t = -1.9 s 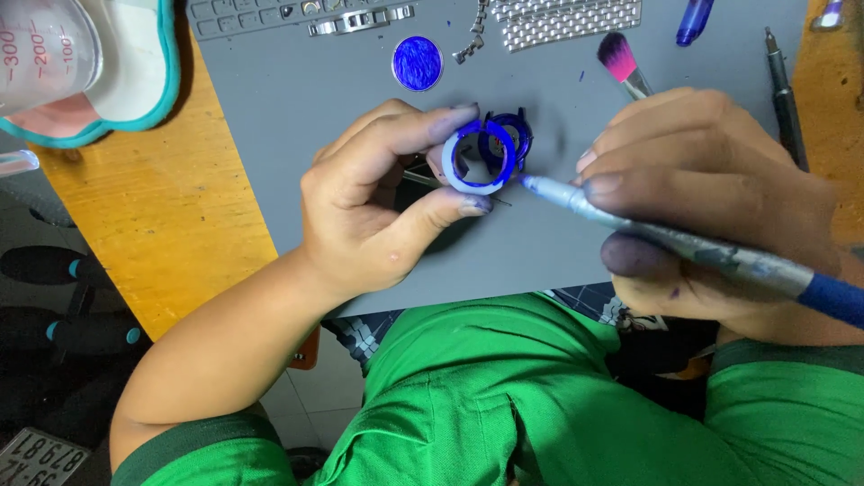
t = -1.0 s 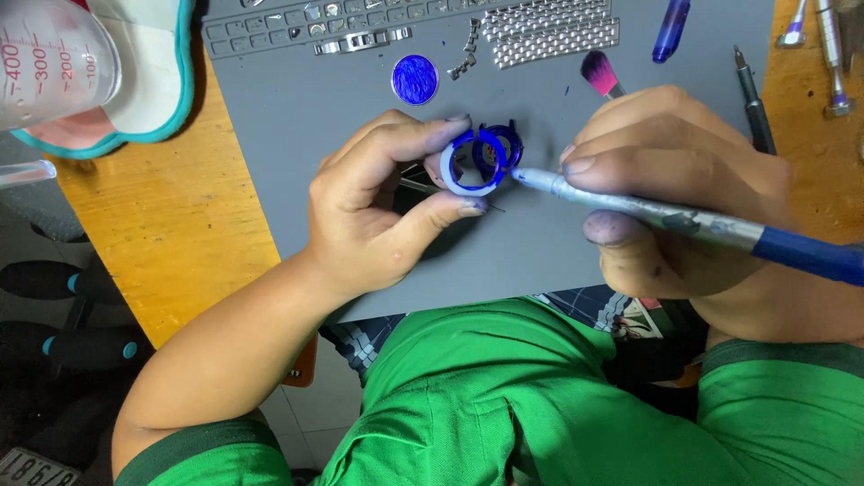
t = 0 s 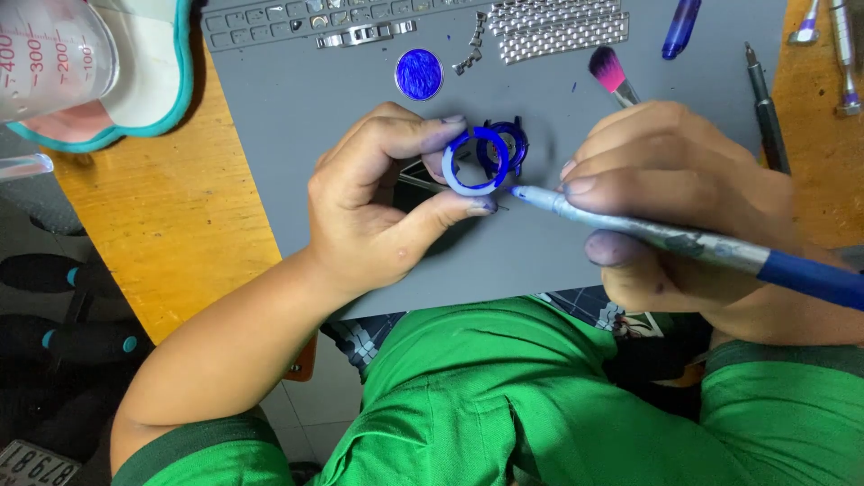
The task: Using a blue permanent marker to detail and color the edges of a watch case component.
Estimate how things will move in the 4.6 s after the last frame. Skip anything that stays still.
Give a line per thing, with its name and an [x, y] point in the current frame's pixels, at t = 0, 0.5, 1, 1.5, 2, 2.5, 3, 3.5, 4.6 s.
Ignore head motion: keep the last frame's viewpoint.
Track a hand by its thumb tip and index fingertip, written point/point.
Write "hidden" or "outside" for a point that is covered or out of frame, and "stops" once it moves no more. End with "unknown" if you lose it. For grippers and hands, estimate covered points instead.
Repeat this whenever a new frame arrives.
blue permanent marker with silver barrel: [699, 246] [585, 153] [593, 152] [601, 146] [717, 224] [703, 231] [704, 239] [703, 239] [717, 221]
blue-inked plastic watch spacer ring: [475, 161] [487, 192] [505, 188] [509, 186] [481, 163] [485, 164] [484, 159] [485, 160] [495, 163]
left hand: [484, 206]/[450, 132] [502, 229]/[456, 174] [508, 231]/[488, 137] [506, 212]/[498, 155] [487, 196]/[462, 126] [490, 192]/[468, 127] [486, 189]/[463, 124] [489, 190]/[467, 125] [498, 201]/[478, 126]
right hand: [596, 245]/[581, 191] [514, 218]/[546, 130] [523, 198]/[538, 130] [530, 187]/[541, 120] [617, 224]/[598, 168] [609, 235]/[591, 175] [603, 251]/[583, 186] [602, 249]/[584, 188] [607, 230]/[593, 171]

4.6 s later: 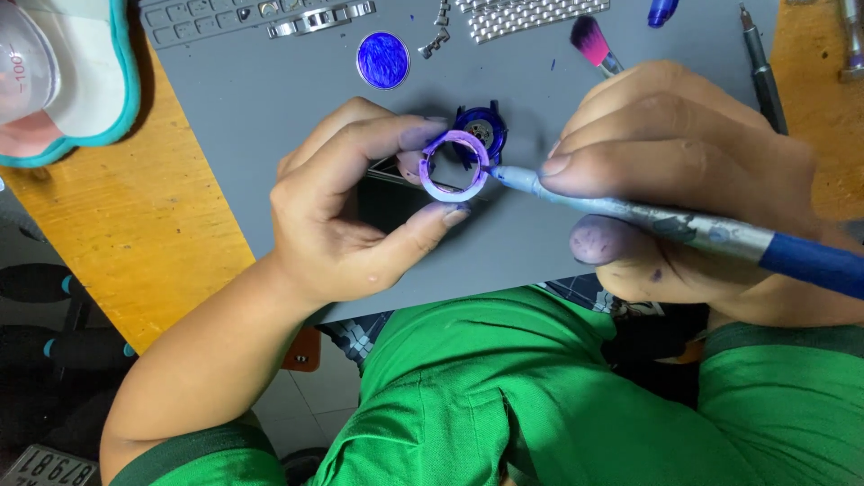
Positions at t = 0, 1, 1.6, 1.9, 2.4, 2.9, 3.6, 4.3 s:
blue permanent marker with silver barrel: [695, 228] [671, 248] [683, 241] [696, 234] [700, 231] [680, 249] [667, 259] [661, 259]
left hand: [459, 208]/[434, 126] [459, 198]/[422, 127] [460, 195]/[423, 124] [458, 197]/[421, 126] [460, 194]/[426, 130] [462, 197]/[416, 133] [463, 204]/[409, 148] [465, 202]/[407, 149]
right hand: [576, 239]/[558, 173] [556, 251]/[547, 182] [570, 247]/[558, 181] [580, 235]/[563, 176] [584, 225]/[565, 173] [569, 257]/[552, 185] [558, 268]/[542, 196] [554, 268]/[540, 198]

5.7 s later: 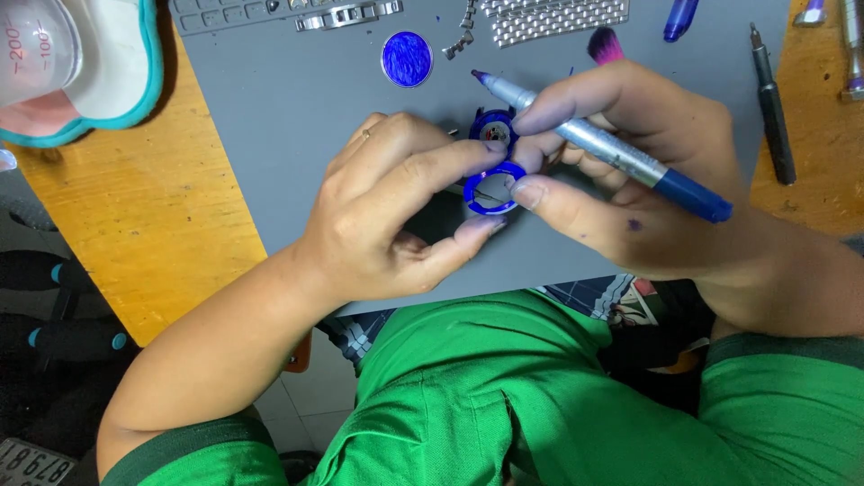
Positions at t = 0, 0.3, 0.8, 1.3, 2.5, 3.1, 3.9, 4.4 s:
blue permanent marker with silver barrel: [601, 144] [698, 132] [691, 224] [688, 236] [689, 259] [666, 272] [663, 260] [687, 236]
blue-inked plastic watch spacer ring: [494, 188] [475, 173] [462, 155] [463, 157] [470, 165] [464, 173] [468, 170] [464, 165]
left hand: [500, 207]/[492, 148] [500, 201]/[453, 136] [491, 190]/[437, 124] [487, 193]/[444, 125] [488, 205]/[452, 139] [484, 215]/[444, 152] [493, 215]/[443, 147] [487, 210]/[438, 142]
right hand: [520, 185]/[530, 122] [623, 118]/[624, 60] [582, 213]/[573, 162] [582, 221]/[575, 172] [605, 259]/[570, 204] [586, 263]/[556, 213] [581, 242]/[551, 218] [588, 220]/[566, 187]

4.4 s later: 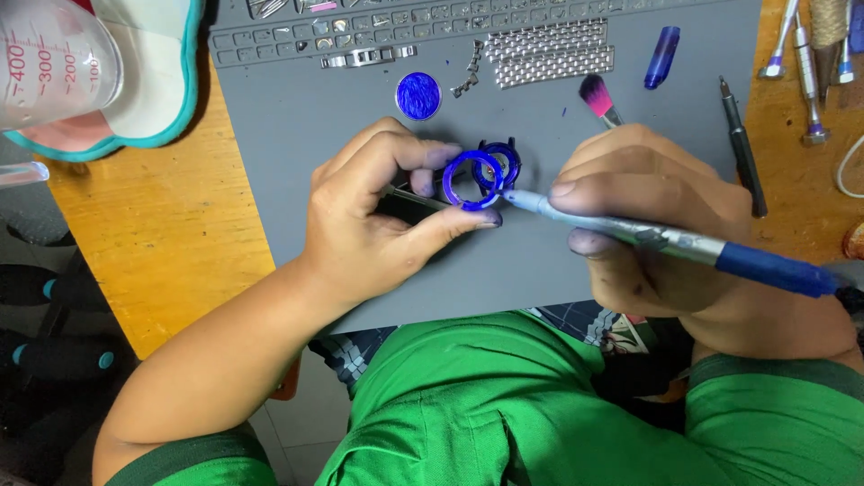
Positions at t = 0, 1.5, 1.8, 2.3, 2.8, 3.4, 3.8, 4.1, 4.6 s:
blue permanent marker with silver barrel: [664, 240] [688, 235] [611, 153] [597, 169] [600, 172] [716, 163] [692, 213] [699, 216] [658, 246]
blue-inked plastic watch spacer ring: [473, 180] [478, 181] [487, 200] [502, 205] [508, 211] [478, 190] [472, 180] [467, 172] [466, 168]
left hand: [492, 219]/[451, 159] [493, 221]/[458, 153] [511, 245]/[459, 172] [514, 256]/[490, 164] [507, 248]/[499, 180] [490, 224]/[454, 163] [482, 218]/[452, 148] [476, 212]/[445, 139] [469, 208]/[443, 136]
right hand: [581, 227]/[562, 200] [600, 230]/[581, 194] [540, 190]/[560, 118] [528, 207]/[537, 149] [534, 210]/[539, 155] [651, 164]/[631, 103] [631, 209]/[628, 143] [629, 208]/[622, 163] [583, 222]/[577, 184]

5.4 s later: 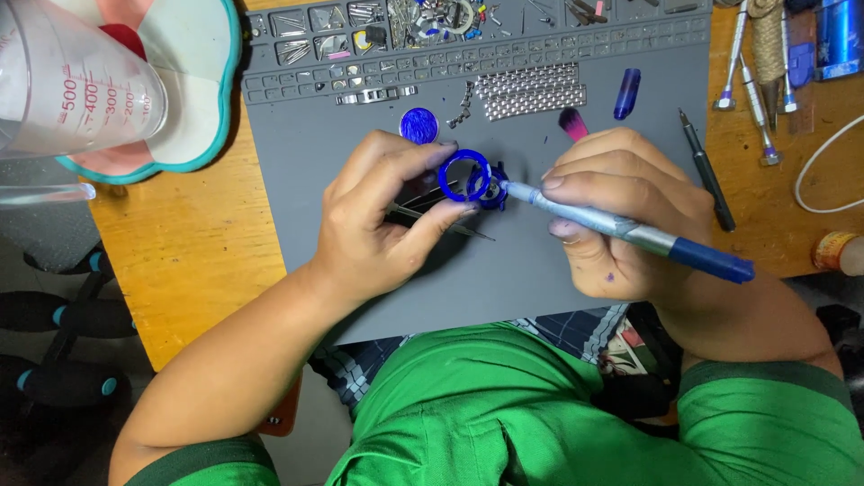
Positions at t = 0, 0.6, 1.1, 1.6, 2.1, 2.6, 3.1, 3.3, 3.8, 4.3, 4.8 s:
blue permanent marker with silver barrel: [624, 229] [613, 232] [619, 229] [633, 221] [620, 225] [658, 240] [646, 214] [641, 220] [632, 234] [641, 259] [639, 254]
blue-inked plastic watch spacer ring: [464, 175] [467, 175] [470, 178] [475, 188] [469, 189] [472, 193] [481, 214] [485, 216] [485, 211] [474, 194] [476, 197]
left hand: [471, 207]/[445, 148] [466, 205]/[449, 147] [466, 205]/[453, 147] [467, 215]/[470, 155] [453, 220]/[478, 160] [459, 224]/[474, 160] [480, 255]/[475, 182] [484, 253]/[480, 183] [487, 240]/[481, 177] [472, 224]/[467, 169] [477, 228]/[472, 173]
right hand: [557, 212]/[547, 191] [549, 217]/[541, 195] [556, 209]/[548, 190] [587, 201]/[583, 177] [584, 201]/[576, 191] [595, 224]/[591, 199] [581, 208]/[587, 182] [581, 215]/[580, 191] [574, 231]/[571, 207] [572, 247]/[563, 231] [576, 237]/[563, 218]

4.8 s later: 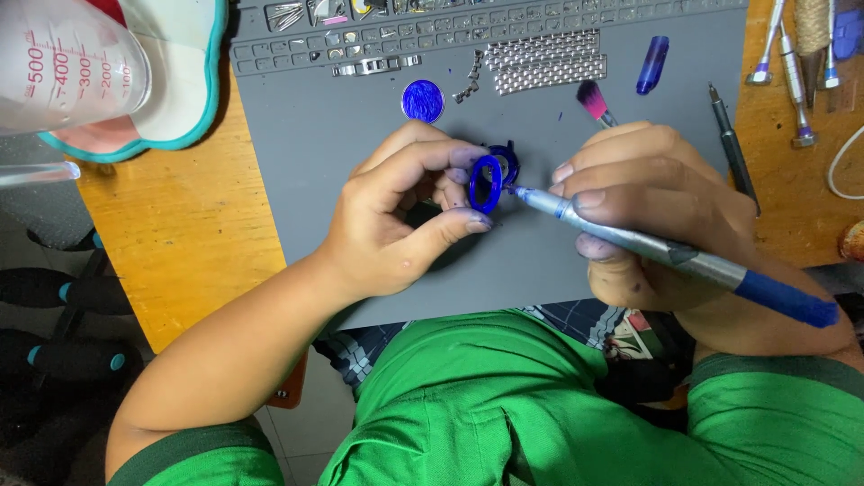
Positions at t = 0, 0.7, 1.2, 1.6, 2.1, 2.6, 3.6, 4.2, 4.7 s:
blue permanent marker with silver barrel: [670, 254] [666, 277] [646, 285] [635, 287] [666, 270] [679, 267] [640, 262] [706, 247] [696, 245]
left hand: [485, 218]/[481, 157] [488, 224]/[477, 168] [487, 223]/[471, 166] [483, 220]/[471, 163] [487, 223]/[476, 166] [495, 229]/[468, 169] [499, 212]/[462, 157] [490, 219]/[476, 157] [484, 221]/[485, 161]
right hand: [597, 232]/[582, 211] [593, 256]/[584, 227] [569, 251]/[563, 245] [555, 260]/[552, 244] [591, 234]/[583, 219] [597, 244]/[587, 222] [571, 240]/[559, 212] [605, 225]/[601, 196] [601, 226]/[598, 205]

